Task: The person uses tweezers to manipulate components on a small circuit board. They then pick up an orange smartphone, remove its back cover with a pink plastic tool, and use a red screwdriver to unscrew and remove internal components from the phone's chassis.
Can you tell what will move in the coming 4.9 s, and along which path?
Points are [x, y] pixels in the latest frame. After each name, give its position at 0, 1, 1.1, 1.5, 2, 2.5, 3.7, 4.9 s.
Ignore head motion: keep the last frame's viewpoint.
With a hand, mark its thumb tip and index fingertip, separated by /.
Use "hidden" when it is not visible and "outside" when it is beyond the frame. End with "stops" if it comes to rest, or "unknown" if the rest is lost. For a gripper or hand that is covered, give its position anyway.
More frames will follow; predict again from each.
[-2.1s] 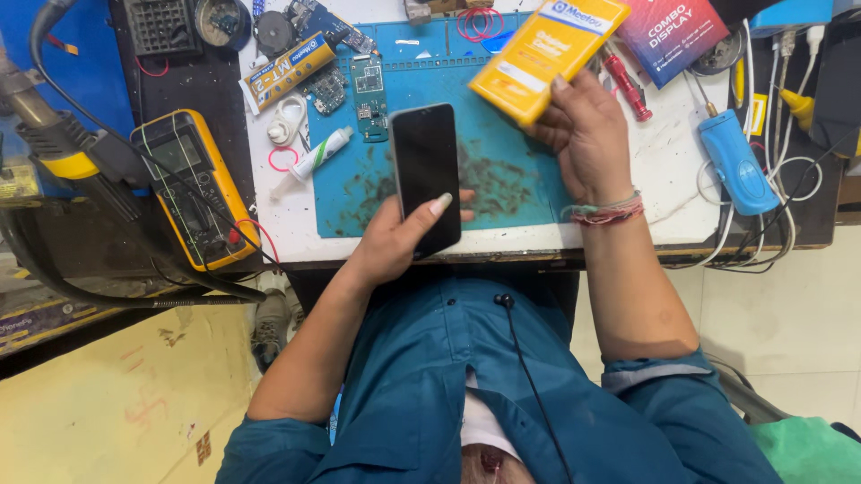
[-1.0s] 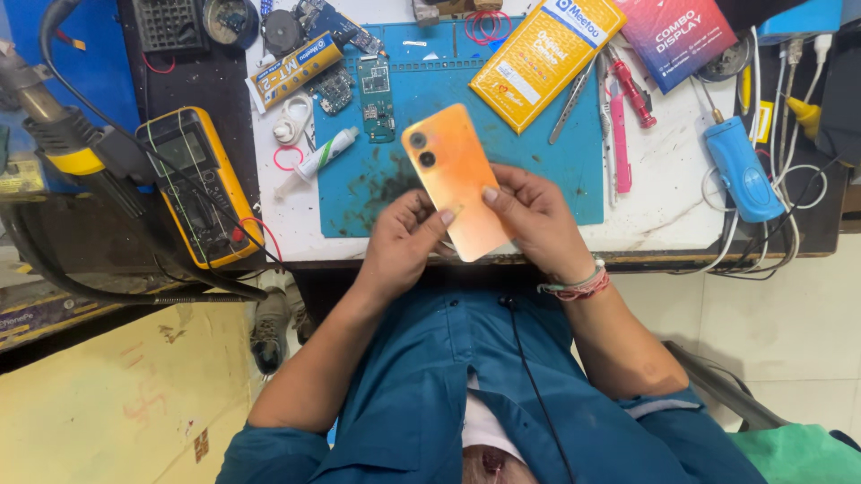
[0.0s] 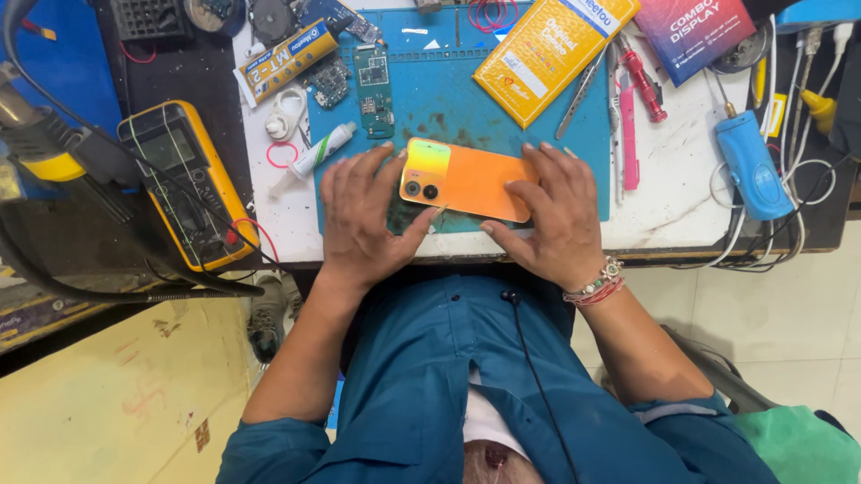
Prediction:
left hand: [433, 211]/[402, 157] [480, 220]/[465, 177] [493, 227]/[479, 182] [501, 223]/[495, 182] [500, 214]/[500, 145] [502, 213]/[501, 144] [504, 210]/[492, 135] [506, 213]/[495, 132]
right hand: [487, 222]/[512, 184] [579, 160]/[595, 139] [577, 158]/[596, 137] [561, 157]/[586, 137] [562, 156]/[586, 136] [529, 164]/[539, 155] [536, 148]/[539, 147] [538, 146]/[541, 142]

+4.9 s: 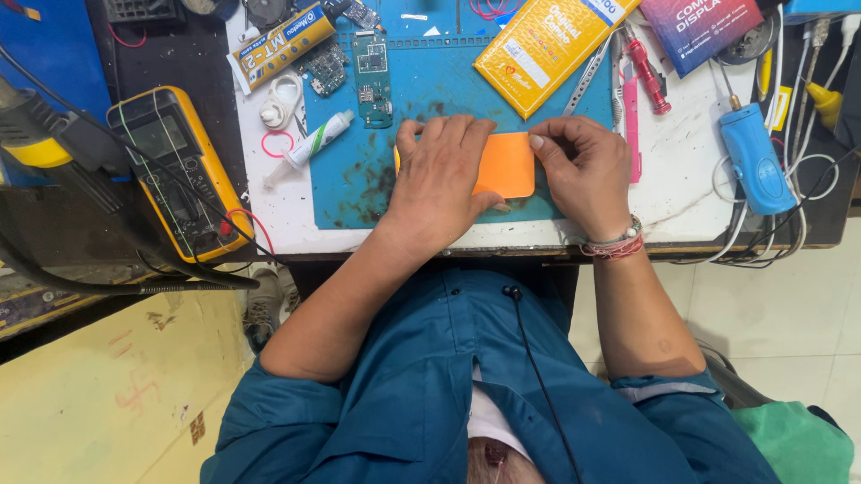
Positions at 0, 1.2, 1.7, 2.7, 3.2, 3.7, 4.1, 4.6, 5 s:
orange smartphone: [478, 165] [464, 170] stops
orange phone back cover with grey inside: [478, 165] [464, 170] stops
yellow Meetoo box: [554, 43] [554, 43] [559, 26] [549, 4] stops
left hand: [502, 207]/[490, 125] [454, 217]/[399, 129] [456, 218]/[403, 132] [452, 218]/[405, 136] [453, 217]/[407, 137] [452, 218]/[418, 157] stops
right hand: [535, 138]/[538, 135] [532, 125]/[544, 112] [580, 71]/[586, 43] [513, 178]/[526, 153] [532, 141]/[535, 143] [540, 144]/[540, 143] [857, 267]/outside [792, 376]/[796, 375] [769, 362]/[772, 360]

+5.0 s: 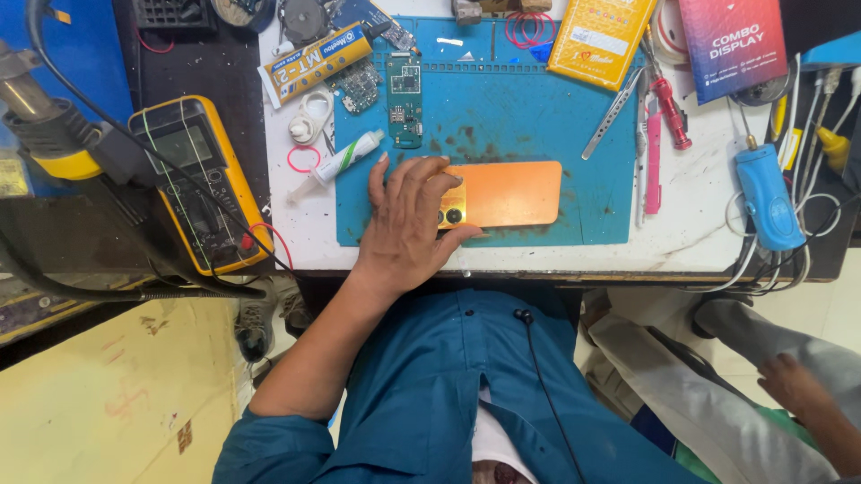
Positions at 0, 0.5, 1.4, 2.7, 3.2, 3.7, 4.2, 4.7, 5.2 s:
orange smartphone: [495, 195] [494, 191] [498, 196] [504, 194] [507, 219] [506, 196] [495, 193] stops
orange phone back cover with grey inside: [495, 195] [494, 191] [498, 196] [504, 194] [507, 219] [506, 196] [495, 193] stops
pink plastic cutter tool: [654, 163] [654, 163] [654, 163] [673, 199] [637, 204] [667, 218] [603, 201] stops
left hand: [479, 233]/[450, 178] [478, 234]/[449, 179] [480, 235]/[453, 175] [517, 234]/[512, 163] [510, 251]/[481, 204] [506, 233]/[492, 189] [504, 234]/[494, 170] stops
right hand: [750, 376]/[752, 374] [725, 396]/[727, 393] [740, 238]/[746, 235] [666, 196]/[674, 195] [606, 196]/[624, 176] [642, 196]/[633, 175] [564, 176]/[568, 165] [564, 177]/[565, 168] [561, 176]/[563, 172]

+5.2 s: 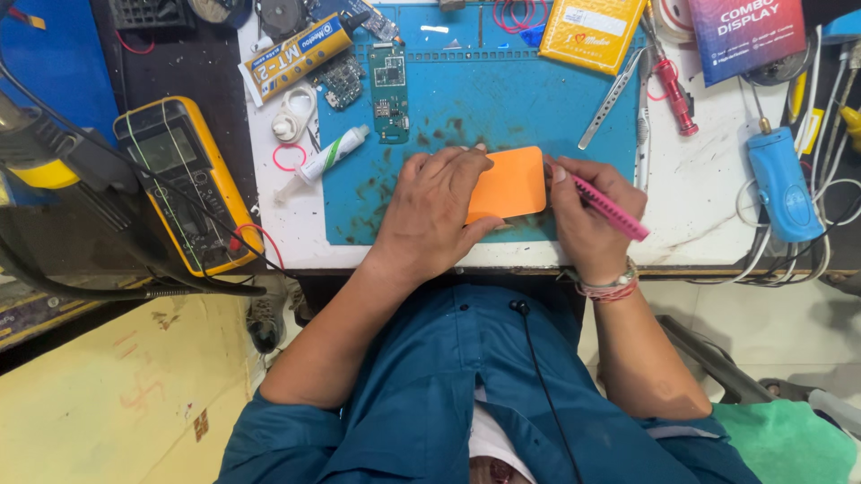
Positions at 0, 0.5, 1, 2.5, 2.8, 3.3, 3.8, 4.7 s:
pink plastic cutter tool: [599, 200] [623, 183] [630, 165] [633, 188] [695, 135] [701, 110] stops
left hand: [499, 228]/[486, 159] [499, 227]/[485, 157] [499, 227]/[487, 159] [531, 223]/[515, 141] [533, 216]/[510, 155] [528, 215]/[507, 151] [530, 215]/[504, 126] [475, 246]/[384, 156]
right hand: [558, 168]/[562, 163] [571, 168]/[567, 164] [578, 168]/[570, 165] [560, 190]/[551, 187] [646, 133]/[623, 130] [531, 167]/[538, 150] [533, 175]/[540, 164] [550, 174]/[544, 173]

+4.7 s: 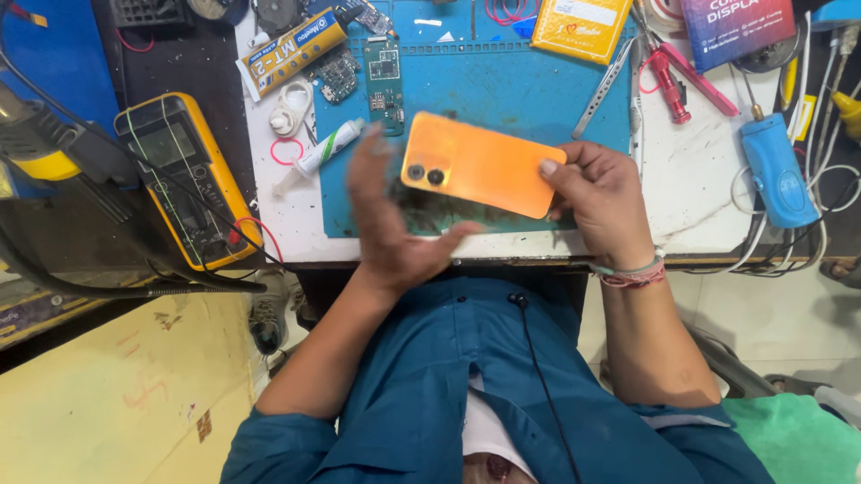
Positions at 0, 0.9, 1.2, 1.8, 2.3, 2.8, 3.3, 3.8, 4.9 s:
orange smartphone: [482, 165] [448, 198] [452, 200] [455, 198] [468, 205] [450, 186] [447, 180] [458, 180] [471, 182]
orange phone back cover with grey inside: [482, 165] [442, 202] [445, 204] [454, 221] [470, 246] [617, 272] [744, 61] stops
left hand: [473, 232]/[382, 142] [375, 158]/[466, 138] [379, 157]/[469, 137] [385, 162]/[473, 150] [411, 166]/[485, 158] [386, 141]/[477, 139] [374, 143]/[483, 140] [355, 154]/[461, 120] [456, 221]/[409, 131]
right hand: [547, 162]/[542, 162] [484, 227]/[482, 243] [486, 233]/[481, 240] [499, 246]/[486, 246] [499, 209]/[486, 214] [665, 235]/[656, 207] [522, 200]/[549, 157] [482, 241]/[506, 173] [677, 117]/[696, 89]

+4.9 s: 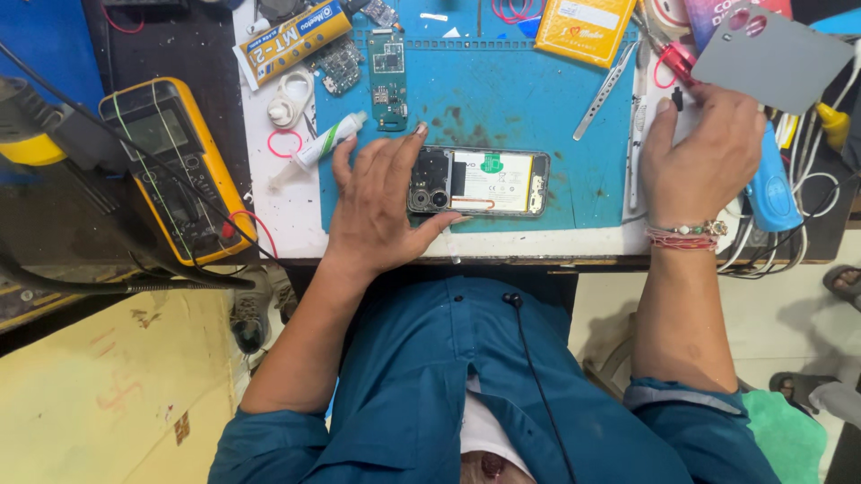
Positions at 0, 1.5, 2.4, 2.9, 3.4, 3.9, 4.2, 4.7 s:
red screwdriver: [675, 63] [697, 21] [786, 57] [611, 130] [557, 127] [551, 117] [539, 119] [530, 108]
right hand: [672, 124]/[692, 98] [668, 56]/[682, 73] [719, 71]/[798, 39] [575, 151]/[648, 122] [563, 146]/[566, 131] [563, 138]/[572, 115] [577, 139]/[576, 115] [577, 140]/[581, 111]

